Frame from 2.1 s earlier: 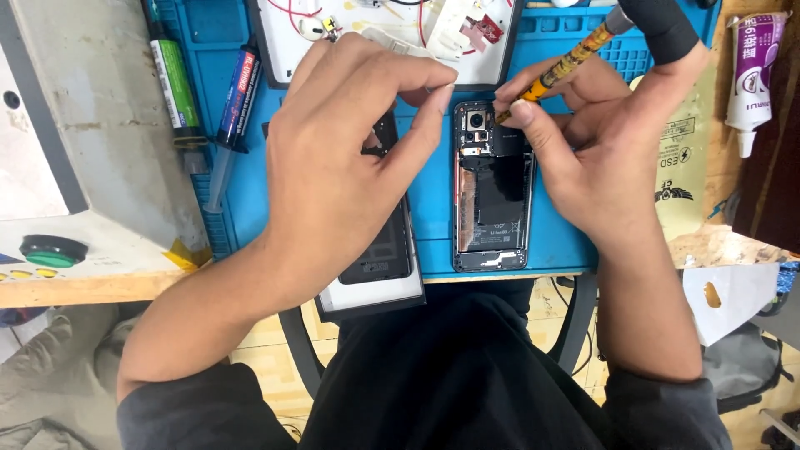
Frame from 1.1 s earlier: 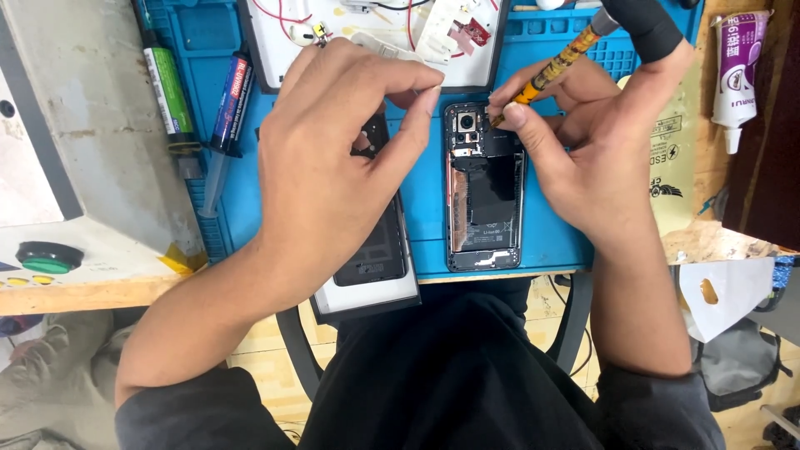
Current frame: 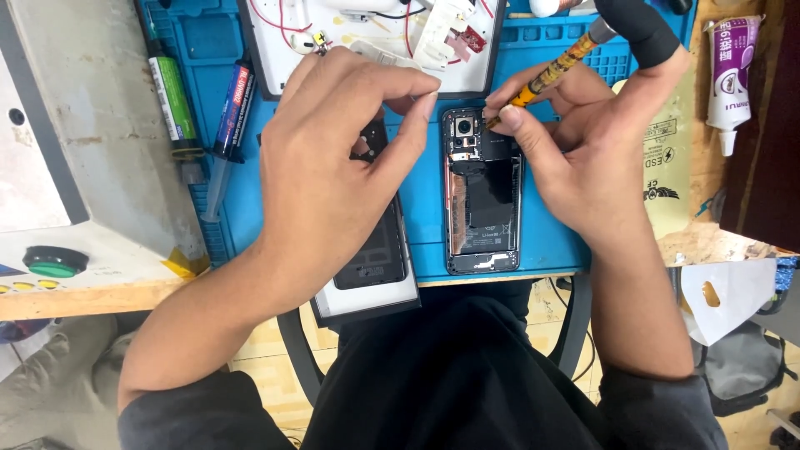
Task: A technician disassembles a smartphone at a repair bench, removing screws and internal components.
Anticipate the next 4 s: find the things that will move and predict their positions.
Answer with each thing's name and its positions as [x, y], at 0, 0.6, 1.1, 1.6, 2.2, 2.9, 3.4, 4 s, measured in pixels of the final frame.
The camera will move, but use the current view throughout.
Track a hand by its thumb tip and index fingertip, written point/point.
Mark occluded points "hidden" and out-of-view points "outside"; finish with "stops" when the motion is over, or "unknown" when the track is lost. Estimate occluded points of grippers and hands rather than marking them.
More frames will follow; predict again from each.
yellow patterned precision screwdriver: [551, 72] [547, 76] [517, 112] [515, 121] [524, 120] [513, 105] [503, 103] [492, 108]
left hand: [426, 94]/[430, 90] [427, 98]/[428, 92] [417, 94]/[429, 92] [343, 107]/[308, 109] [308, 196]/[302, 179] [292, 168]/[324, 150] [354, 163]/[384, 166] [432, 110]/[407, 109]
right hand: [508, 102]/[593, 38] [502, 108]/[589, 34] [494, 136]/[520, 78] [495, 135]/[548, 89] [506, 133]/[554, 95] [486, 132]/[542, 123] [498, 118]/[530, 101] [480, 130]/[514, 80]

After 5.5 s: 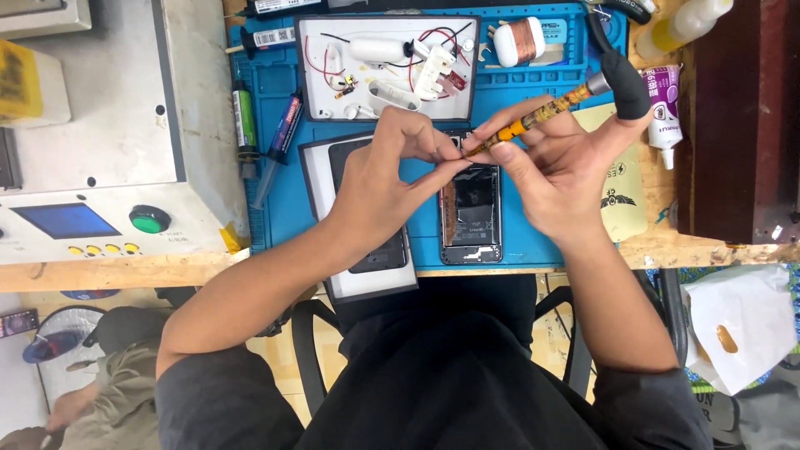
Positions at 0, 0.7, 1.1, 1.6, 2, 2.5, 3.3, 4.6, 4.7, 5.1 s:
yellow patterned precision screwdriver: [538, 116] [511, 135] [517, 119] [518, 89] [512, 89] [502, 95] [504, 91] [488, 116] [481, 115] [498, 101]
left hand: [462, 169]/[431, 146] [458, 163]/[427, 136] [461, 154]/[428, 120] [414, 105]/[390, 87] [410, 105]/[384, 88] [408, 104]/[395, 96] [432, 121]/[436, 112] unknown
right hand: [496, 138]/[595, 77] [482, 148]/[542, 116] [480, 144]/[548, 89] [497, 109]/[558, 62] [488, 110]/[547, 55] [482, 115]/[530, 56] [481, 115]/[530, 69] [469, 141]/[498, 100] [479, 126]/[493, 90] [483, 113]/[521, 82]

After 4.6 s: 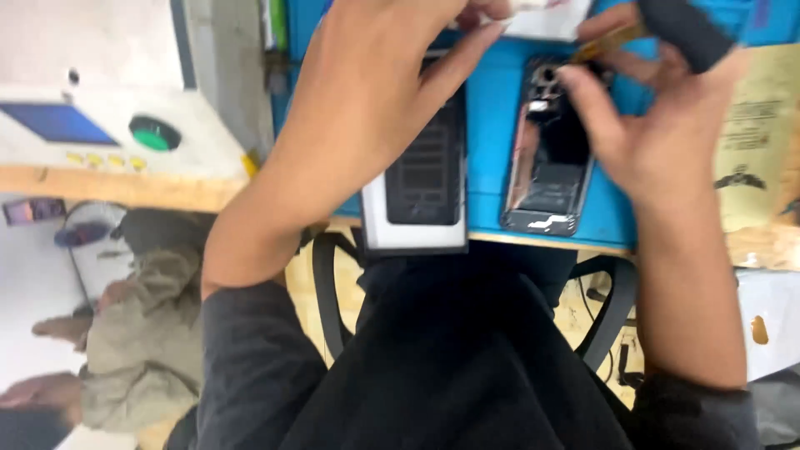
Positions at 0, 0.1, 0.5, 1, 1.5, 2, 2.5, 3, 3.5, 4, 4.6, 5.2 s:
yellow patterned precision screwdriver: [610, 42] [608, 39] [636, 21] [615, 20] [613, 15] [611, 18] [597, 20] [592, 22] [587, 23] [600, 22] [703, 25] [725, 40]
right hand: [567, 76]/[641, 17] [591, 56]/outside [602, 36]/outside [595, 33]/outside [592, 31]/outside [572, 40]/outside [557, 47]/outside unknown

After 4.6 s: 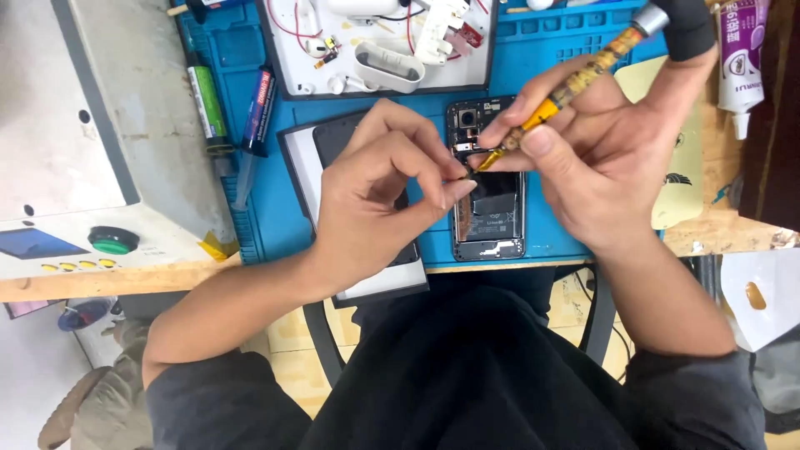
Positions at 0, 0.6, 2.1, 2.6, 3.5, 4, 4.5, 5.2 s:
yellow patterned precision screwdriver: [570, 90] [582, 110] [493, 126] [471, 151] [470, 145] [471, 144] [472, 142] [466, 152]
left hand: [465, 188]/[439, 198] [470, 185]/[452, 187] [353, 98]/[330, 99] [342, 102]/[317, 97] [345, 218]/[360, 216] [360, 216]/[379, 202] [379, 219]/[393, 214] [394, 208]/[420, 206]
right hand: [545, 114]/[704, 69] [526, 134]/[696, 68] [472, 145]/[516, 90] [461, 166]/[473, 133] [461, 182]/[496, 127] [458, 171]/[481, 129] [458, 158]/[494, 135] [449, 163]/[470, 138]

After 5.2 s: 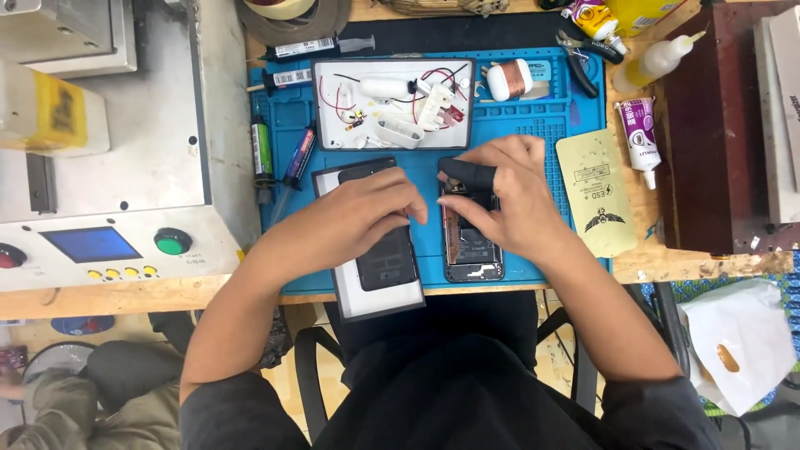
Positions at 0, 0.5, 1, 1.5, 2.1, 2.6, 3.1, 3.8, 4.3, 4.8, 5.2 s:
yellow patterned precision screwdriver: [452, 185] [451, 182] [622, 154] [540, 138] [613, 128] [605, 146] [597, 159] [599, 173] [598, 164] [577, 268] [559, 357]
left hand: [399, 223]/[420, 218] [390, 204]/[423, 204] [408, 199]/[446, 208] [429, 207]/[458, 218] [442, 204]/[458, 213] [445, 217]/[462, 214] [441, 220]/[461, 220] [419, 191]/[444, 200] [410, 172]/[411, 171] [398, 330]/[381, 337] [489, 384]/[464, 391]
right hand: [440, 194]/[455, 173] [449, 188]/[457, 174] [581, 165]/[733, 152] [525, 146]/[530, 129] [592, 127]/[589, 131] [591, 142]/[587, 141] [595, 155]/[588, 149] [612, 173]/[602, 158] [618, 168]/[607, 147] unknown

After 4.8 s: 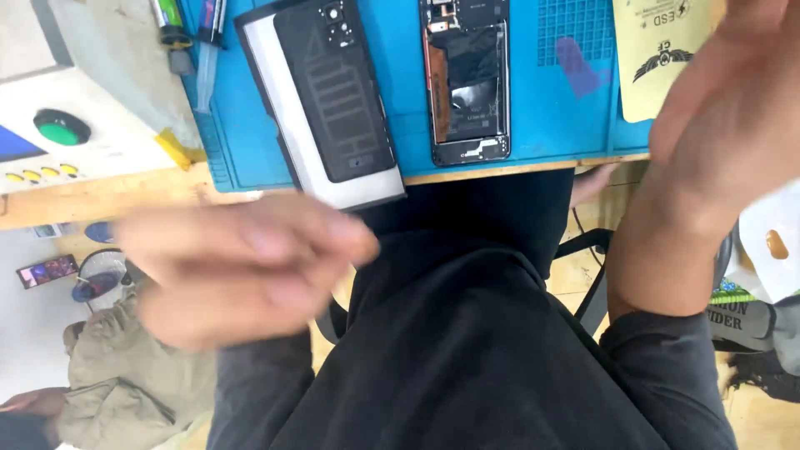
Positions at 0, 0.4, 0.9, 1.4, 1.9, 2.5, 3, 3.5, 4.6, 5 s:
yellow patterned precision screwdriver: [602, 143] [566, 259] [523, 250] [516, 246] [566, 222] [591, 207] [532, 157] [495, 131] [480, 153] [481, 154]
left hand: [342, 235]/[291, 244] [478, 292]/[442, 303] [452, 294]/[414, 303] [447, 292]/[412, 296] [490, 271]/[448, 280] [498, 240]/[469, 240] [456, 184]/[447, 178] [420, 183]/[420, 146] [388, 400]/[378, 377] [426, 358]/[442, 328]

